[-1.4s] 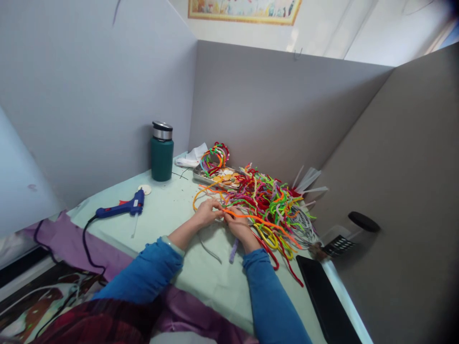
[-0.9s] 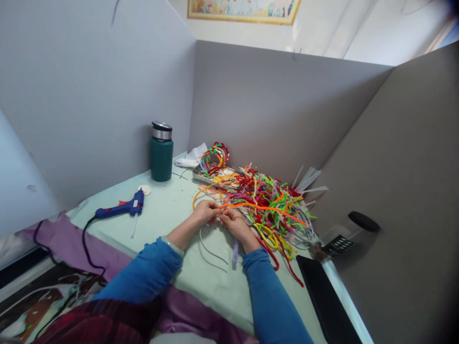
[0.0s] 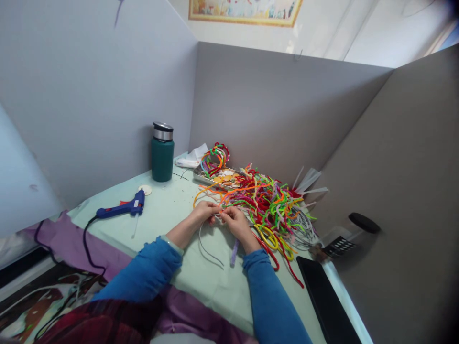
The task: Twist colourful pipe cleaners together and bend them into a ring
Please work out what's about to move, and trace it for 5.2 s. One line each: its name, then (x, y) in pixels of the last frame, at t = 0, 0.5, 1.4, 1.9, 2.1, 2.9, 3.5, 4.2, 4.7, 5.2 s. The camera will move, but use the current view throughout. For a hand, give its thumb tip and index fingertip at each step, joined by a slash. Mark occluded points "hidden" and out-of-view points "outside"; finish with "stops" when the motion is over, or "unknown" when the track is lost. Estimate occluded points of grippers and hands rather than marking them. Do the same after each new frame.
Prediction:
headband partly wrapped in purple and green pipe cleaners: (219, 214) (223, 213) (225, 212) (225, 212) (225, 211) (222, 203) (223, 205) (224, 208) stops
orange pipe cleaner: (242, 193) (240, 191) (245, 197) (246, 198) (245, 198) (242, 206) stops
right hand: (222, 214)/(223, 217) (226, 211)/(227, 214) (228, 210)/(230, 210) (228, 209)/(230, 209) (232, 205)/(231, 208) (220, 215)/(218, 218) (219, 215)/(215, 219) (227, 208)/(224, 208) stops

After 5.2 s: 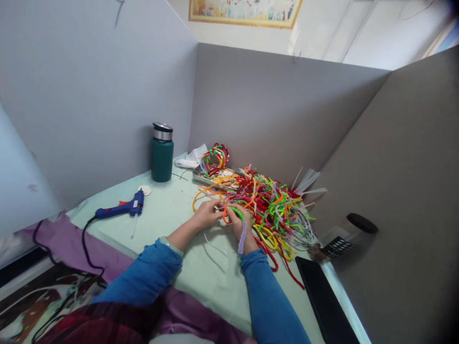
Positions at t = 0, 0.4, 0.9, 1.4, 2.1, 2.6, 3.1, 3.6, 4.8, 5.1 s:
headband partly wrapped in purple and green pipe cleaners: (225, 207) (226, 208) (223, 209) (217, 201) (217, 203) (216, 200) (220, 208) (221, 209) (226, 206) (225, 205)
orange pipe cleaner: (241, 204) (240, 203) (237, 206) (214, 212) (218, 217) (218, 222) (214, 231) (191, 193) (217, 171) (207, 178)
left hand: (224, 213)/(223, 211) (225, 210)/(225, 212) (226, 208)/(220, 213) (217, 199)/(215, 202) (216, 199)/(216, 204) (212, 195)/(212, 202) unknown
right hand: (228, 208)/(225, 208) (229, 207)/(226, 207) (225, 210)/(222, 209) (218, 216)/(215, 221) (222, 216)/(214, 223) (225, 216)/(217, 223) (222, 211)/(222, 210) (223, 211)/(221, 213) (231, 204)/(228, 207) (228, 207)/(226, 206)

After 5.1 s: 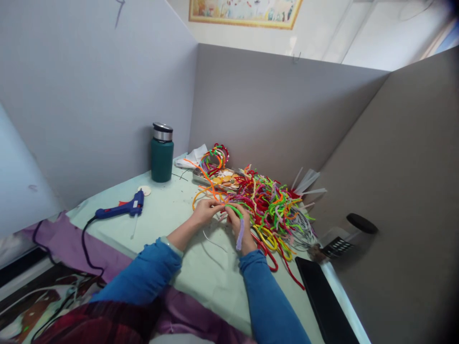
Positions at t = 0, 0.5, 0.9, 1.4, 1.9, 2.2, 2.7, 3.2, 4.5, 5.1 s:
headband partly wrapped in purple and green pipe cleaners: (224, 205) (224, 204) (223, 204) (225, 204) (223, 203) (218, 195) (205, 188) (196, 194) (221, 209) (226, 211)
orange pipe cleaner: (207, 178) (203, 205) (219, 226) (227, 223) (222, 221) (215, 217) (222, 209) (216, 213) (195, 206) (193, 191)
left hand: (225, 207)/(223, 209) (223, 203)/(222, 205) (223, 203)/(223, 207) (224, 205)/(226, 205) (222, 202)/(224, 204) (213, 193)/(211, 202) (200, 190)/(199, 195) (200, 191)/(201, 192) (221, 197)/(217, 215) (204, 184)/(214, 187)
right hand: (228, 207)/(226, 206) (221, 211)/(220, 211) (224, 209)/(222, 214) (226, 208)/(220, 212) (224, 213)/(220, 216) (228, 206)/(226, 214) (233, 204)/(230, 218) (224, 214)/(227, 220) (222, 212)/(222, 212) (227, 209)/(226, 211)

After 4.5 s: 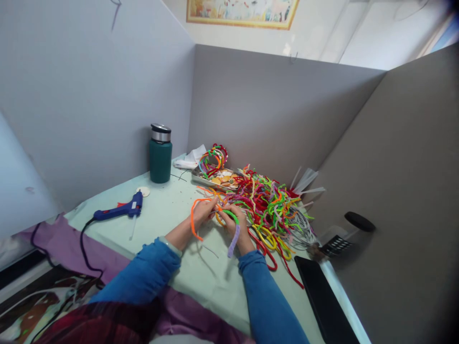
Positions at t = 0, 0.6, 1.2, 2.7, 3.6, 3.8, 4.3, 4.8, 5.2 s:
orange pipe cleaner: (194, 206) (191, 191) (192, 192) (203, 194) (204, 196) (207, 193) (206, 194) (203, 202) (209, 200)
left hand: (220, 197)/(215, 215) (202, 185)/(213, 187) (223, 208)/(227, 207) (223, 207)/(220, 211) (224, 208)/(221, 210) (217, 197)/(217, 201) (220, 215)/(222, 213) (223, 205)/(217, 212) (215, 196)/(222, 196)

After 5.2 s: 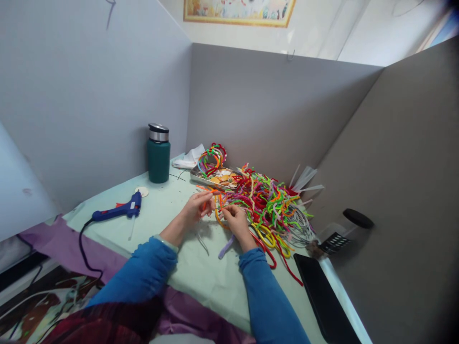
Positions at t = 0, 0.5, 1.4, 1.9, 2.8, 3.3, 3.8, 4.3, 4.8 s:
orange pipe cleaner: (207, 199) (209, 194) (204, 197) (204, 195) (206, 203) (207, 192) (228, 219) (225, 212) (211, 196)
left hand: (213, 195)/(220, 195) (220, 210)/(228, 201) (219, 210)/(219, 212) (221, 209)/(220, 209) (223, 212)/(227, 209) (215, 193)/(215, 188) (222, 211)/(225, 202) (215, 206)/(223, 198) (218, 199)/(218, 203)
right hand: (223, 210)/(223, 212) (225, 210)/(223, 212) (219, 217)/(219, 219) (225, 209)/(224, 214) (233, 204)/(233, 206) unknown

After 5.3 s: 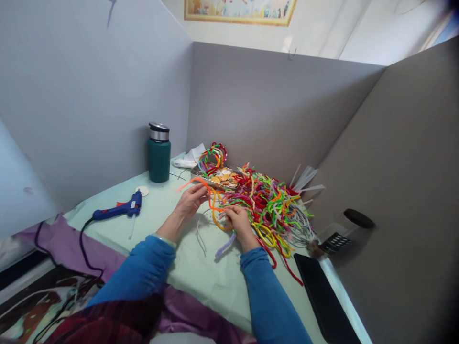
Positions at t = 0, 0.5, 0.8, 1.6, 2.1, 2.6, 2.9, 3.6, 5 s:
headband partly wrapped in purple and green pipe cleaners: (219, 211) (221, 210) (220, 212) (218, 211) (218, 211) (219, 210) (221, 209) (221, 209) (217, 198)
orange pipe cleaner: (202, 181) (202, 196) (209, 188) (215, 183) (219, 189) (218, 197) (218, 197) (221, 201) (232, 216)
left hand: (207, 189)/(209, 184) (218, 217)/(225, 206) (222, 214)/(223, 210) (221, 210)/(216, 214) (222, 210)/(217, 213) (221, 210)/(218, 210) (219, 209)/(224, 208) (220, 205)/(224, 204) (218, 198)/(217, 199)
right hand: (225, 210)/(224, 213) (228, 207)/(227, 208) (225, 209)/(224, 212) (221, 211)/(221, 214) (221, 213)/(220, 215) (221, 213)/(221, 215) (223, 209)/(223, 213) (227, 204)/(225, 209) (216, 211)/(212, 206)

